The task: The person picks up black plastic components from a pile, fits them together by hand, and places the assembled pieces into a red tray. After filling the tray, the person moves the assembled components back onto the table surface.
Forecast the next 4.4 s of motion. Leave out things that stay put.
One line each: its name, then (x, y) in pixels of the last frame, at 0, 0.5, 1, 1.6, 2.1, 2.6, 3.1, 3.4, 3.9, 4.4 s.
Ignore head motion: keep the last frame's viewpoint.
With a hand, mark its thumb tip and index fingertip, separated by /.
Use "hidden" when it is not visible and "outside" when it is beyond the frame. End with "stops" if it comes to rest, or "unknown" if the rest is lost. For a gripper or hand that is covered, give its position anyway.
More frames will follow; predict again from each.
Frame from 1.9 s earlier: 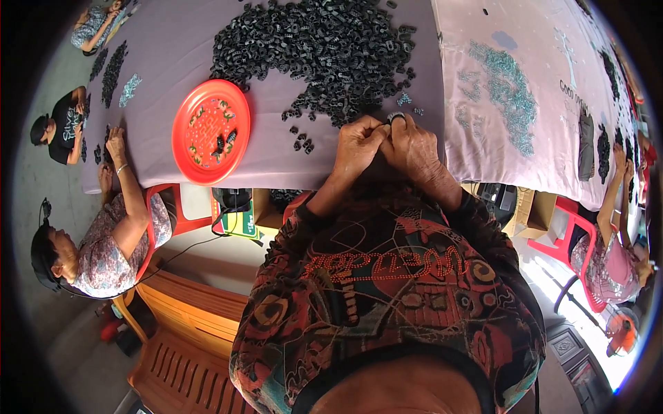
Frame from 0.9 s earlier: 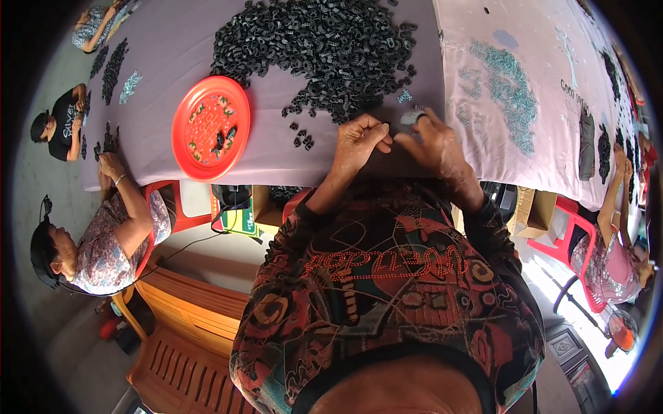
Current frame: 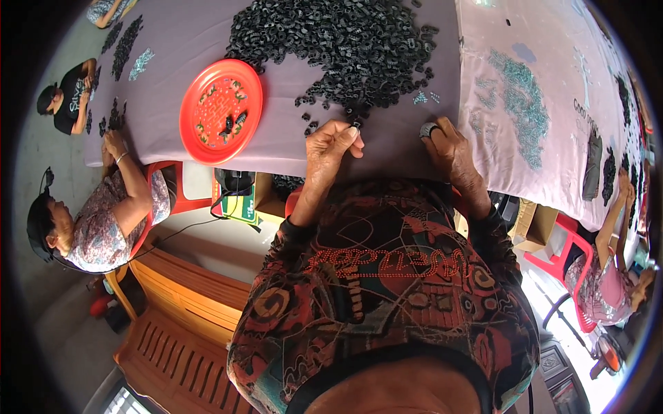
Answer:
black plastic assembled piece: (356, 124) (278, 125) (230, 123) stops
black plastic component: hidden hidden hidden hidden hidden (348, 102) (369, 118) (377, 127) (381, 133) (370, 128)
left hand: (354, 129)/(356, 137) (284, 130)/(281, 132) (230, 131)/(221, 131) (302, 100)/(298, 96) (334, 88)/(327, 78) (348, 105)/(347, 97) (372, 126)/(367, 113) (378, 133)/(375, 126) (381, 140)/(381, 133) (375, 135)/(370, 128)
right hand: (428, 140)/(432, 136) (415, 114)/(418, 113) (415, 116)/(422, 114) (408, 119)/(421, 122) (407, 119)/(422, 122) (414, 118)/(420, 115) (401, 117)/(404, 107) (388, 122)/(390, 113) (393, 131)/(394, 124) (395, 130)/(396, 123)

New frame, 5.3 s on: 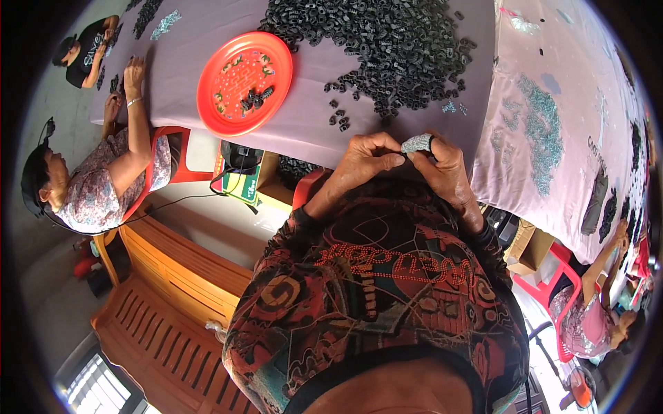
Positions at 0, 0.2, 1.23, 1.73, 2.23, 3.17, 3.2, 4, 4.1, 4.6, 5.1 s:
black plastic component: (403, 154) (398, 157) (375, 165) (382, 131) (392, 136) (400, 132) (400, 132) (399, 129) (399, 128) (399, 118) (402, 123)
black plastic component: hidden hidden hidden (392, 126) (398, 136) (404, 132) (404, 132) (403, 129) (401, 128) (400, 118) (404, 123)
left hand: (402, 159)/(401, 155) (394, 162)/(394, 158) (371, 167)/(371, 165) (379, 135)/(380, 131) (391, 141)/(390, 138) (398, 137)/(397, 133) (398, 136)/(398, 132) (397, 134)/(393, 130) (397, 132)/(392, 129) (398, 122)/(395, 124) (400, 126)/(398, 127)
right hand: (416, 153)/(415, 149) (409, 157)/(409, 153) (378, 104)/(379, 103) (400, 121)/(394, 120) (404, 134)/(401, 130) (413, 136)/(419, 137) (413, 135)/(419, 135) (411, 134)/(416, 131) (410, 134)/(413, 130) (400, 136)/(409, 123) (398, 137)/(410, 128)

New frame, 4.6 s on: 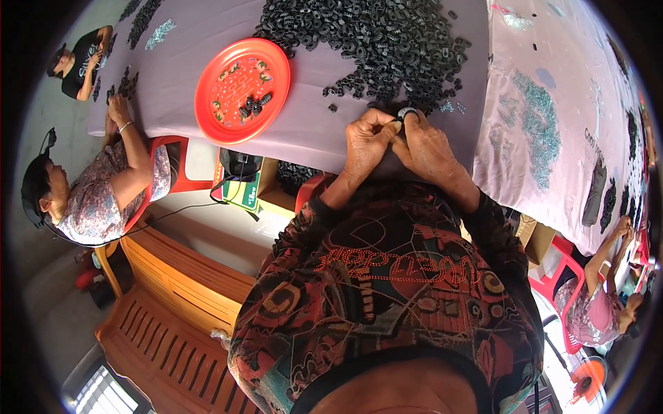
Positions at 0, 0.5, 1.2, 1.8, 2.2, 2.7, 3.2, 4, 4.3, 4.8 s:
black plastic component: (398, 120) (402, 124) (402, 126) (399, 129) (402, 128) (405, 127) (350, 100) (249, 105) hidden hidden
black plastic component: (399, 120) (403, 124) (403, 126) (401, 129) (403, 128) (406, 127) (351, 100) (249, 105) hidden hidden
left hand: (397, 124)/(395, 126) (400, 127)/(397, 129) (399, 128)/(397, 129) (399, 134)/(396, 134) (401, 134)/(396, 134) (403, 133)/(397, 133) (349, 105)/(343, 106) (252, 104)/(239, 98) (311, 99)/(306, 91) (329, 93)/(321, 88)
right hand: (399, 138)/(408, 124) (398, 139)/(410, 129) (396, 139)/(408, 128) (464, 121)/(469, 122) (459, 109)/(464, 110) (470, 105)/(473, 110) (459, 103)/(468, 111) stops

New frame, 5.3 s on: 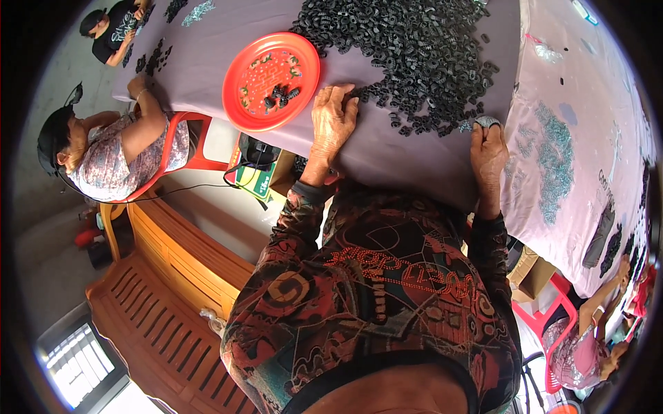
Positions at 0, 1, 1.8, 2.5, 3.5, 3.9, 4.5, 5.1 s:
black plastic component: hidden (387, 87) (379, 95) (411, 136) (415, 148) (408, 138) (393, 135) (395, 135)
left hand: (354, 99)/(351, 86) (386, 92)/(387, 82) (370, 98)/(378, 94) (404, 139)/(411, 138) (414, 147)/(416, 149) (403, 135)/(409, 131) (390, 128)/(395, 127) (392, 128)/(398, 129)
right hand: (477, 126)/(484, 134) (477, 126)/(484, 133) (477, 126)/(484, 134) (440, 136)/(442, 131) (422, 149)/(424, 144) (436, 145)/(443, 145) (440, 147)/(447, 149) (423, 144)/(434, 146)

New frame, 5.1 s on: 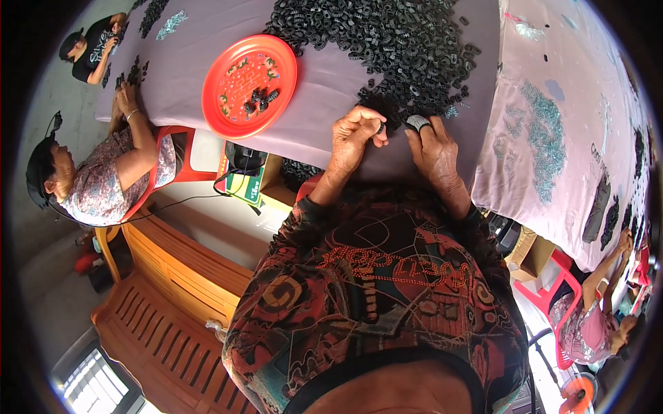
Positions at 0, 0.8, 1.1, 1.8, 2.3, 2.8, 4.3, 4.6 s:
black plastic component: (380, 127) (386, 128) (388, 129) (388, 129) (389, 129) (401, 130) (404, 142) (406, 141)
black plastic component: hidden (421, 121) (422, 122) (428, 120) (428, 123) (423, 125) (408, 141) (410, 140)
left hand: (377, 120)/(383, 120) (383, 123)/(388, 121) (385, 123)/(389, 122) (387, 124)/(390, 121) (386, 125)/(390, 122) (401, 134)/(401, 125) (404, 147)/(404, 144) (406, 146)/(404, 141)
right hand: (409, 133)/(421, 134) (426, 123)/(425, 117) (425, 125)/(424, 117) (432, 122)/(434, 120) (432, 124)/(429, 120) (427, 126)/(426, 119) (417, 141)/(425, 140) (418, 140)/(426, 140)

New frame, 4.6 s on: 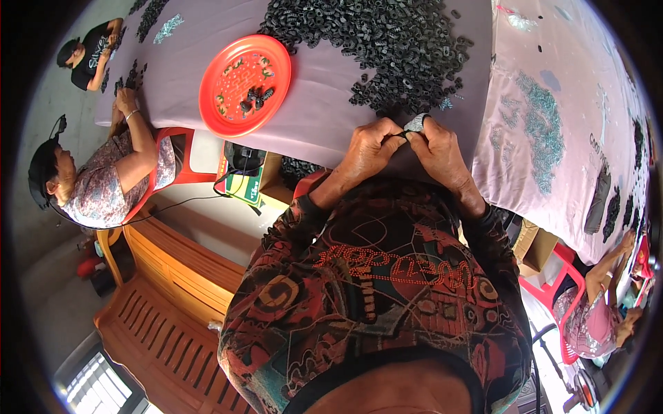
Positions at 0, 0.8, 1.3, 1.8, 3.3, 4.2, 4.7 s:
left hand: (401, 139)/(399, 135) (403, 137)/(399, 134) (403, 139)/(400, 136) (401, 131)/(395, 131) (406, 129)/(408, 130) stops
right hand: (413, 133)/(421, 132) (414, 133)/(421, 132) (415, 133)/(421, 133) (407, 130)/(413, 132) (409, 139)/(421, 136) (400, 135)/(416, 135) (403, 135)/(416, 133)

